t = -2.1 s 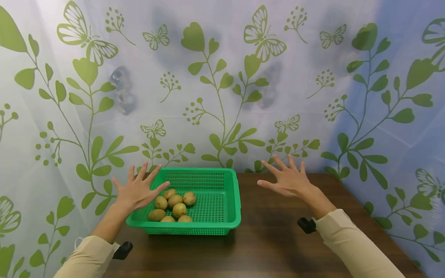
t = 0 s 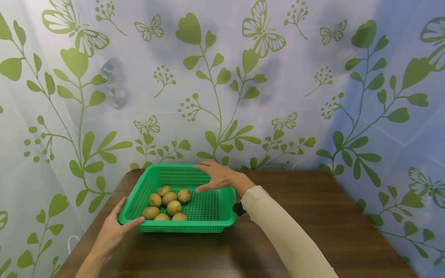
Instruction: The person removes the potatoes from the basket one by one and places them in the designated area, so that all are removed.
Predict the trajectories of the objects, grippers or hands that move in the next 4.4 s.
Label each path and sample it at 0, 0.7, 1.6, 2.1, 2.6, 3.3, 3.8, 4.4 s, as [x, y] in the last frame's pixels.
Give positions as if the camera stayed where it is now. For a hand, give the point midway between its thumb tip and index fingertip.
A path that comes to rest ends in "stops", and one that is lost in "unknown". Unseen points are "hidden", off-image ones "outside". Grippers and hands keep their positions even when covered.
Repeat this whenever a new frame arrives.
light brown potato: [184, 195] [184, 195] [184, 195] [183, 197] [185, 199] [188, 188] [195, 184] [202, 180]
right hand: [197, 179] [187, 184] [182, 192] [185, 197] [185, 200] [188, 192] [195, 188] [201, 183]

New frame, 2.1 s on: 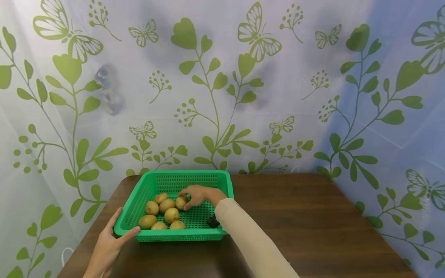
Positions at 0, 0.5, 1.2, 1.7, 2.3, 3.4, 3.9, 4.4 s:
light brown potato: [181, 203] [182, 205] [185, 195] [193, 190] [200, 185] [223, 179] [237, 179] [249, 186]
right hand: [182, 203] [183, 207] [185, 198] [193, 194] [199, 189] [223, 181] [237, 180] [250, 188]

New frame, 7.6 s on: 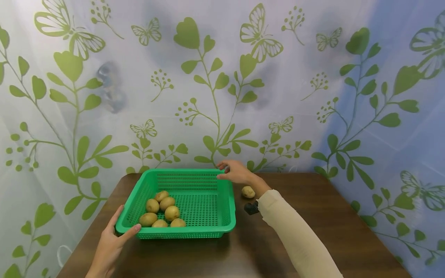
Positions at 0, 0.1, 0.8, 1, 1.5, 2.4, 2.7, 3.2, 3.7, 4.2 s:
round yellow potato: [172, 213] [172, 213] [172, 213] [172, 213] [172, 213] [172, 214] [173, 213] [177, 211] [179, 205] [183, 196]
right hand: [219, 173] [217, 174] [196, 182] [192, 185] [180, 195] [172, 214] [174, 215] [177, 213] [180, 207] [184, 198]

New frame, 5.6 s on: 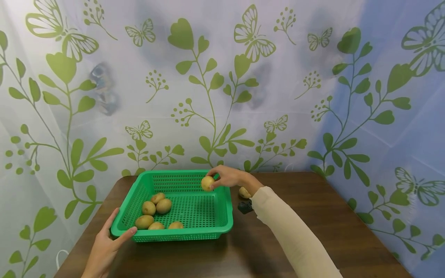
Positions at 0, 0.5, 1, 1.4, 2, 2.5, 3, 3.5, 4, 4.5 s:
round yellow potato: [208, 184] [216, 181] [225, 180] [233, 180] [247, 178] [255, 183] [260, 188] stops
right hand: [209, 185] [217, 181] [227, 180] [235, 180] [249, 178] [259, 182] [264, 189] stops

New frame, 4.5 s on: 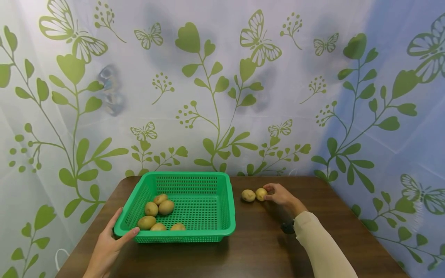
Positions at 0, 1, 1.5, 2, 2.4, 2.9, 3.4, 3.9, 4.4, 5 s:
right hand: [267, 194] [266, 189] [257, 188] [248, 186] [240, 184] [232, 183] [217, 184] [202, 187] [191, 192] [179, 208]

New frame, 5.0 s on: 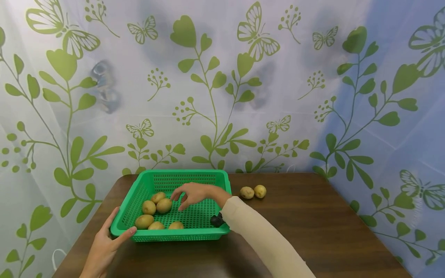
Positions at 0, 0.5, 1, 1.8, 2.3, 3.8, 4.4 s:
pale tan potato: [176, 226] [176, 226] [179, 226] [179, 219] [176, 208] [200, 196] [209, 192]
right hand: [176, 207] [176, 224] [181, 229] [179, 219] [177, 209] [199, 197] [210, 194]

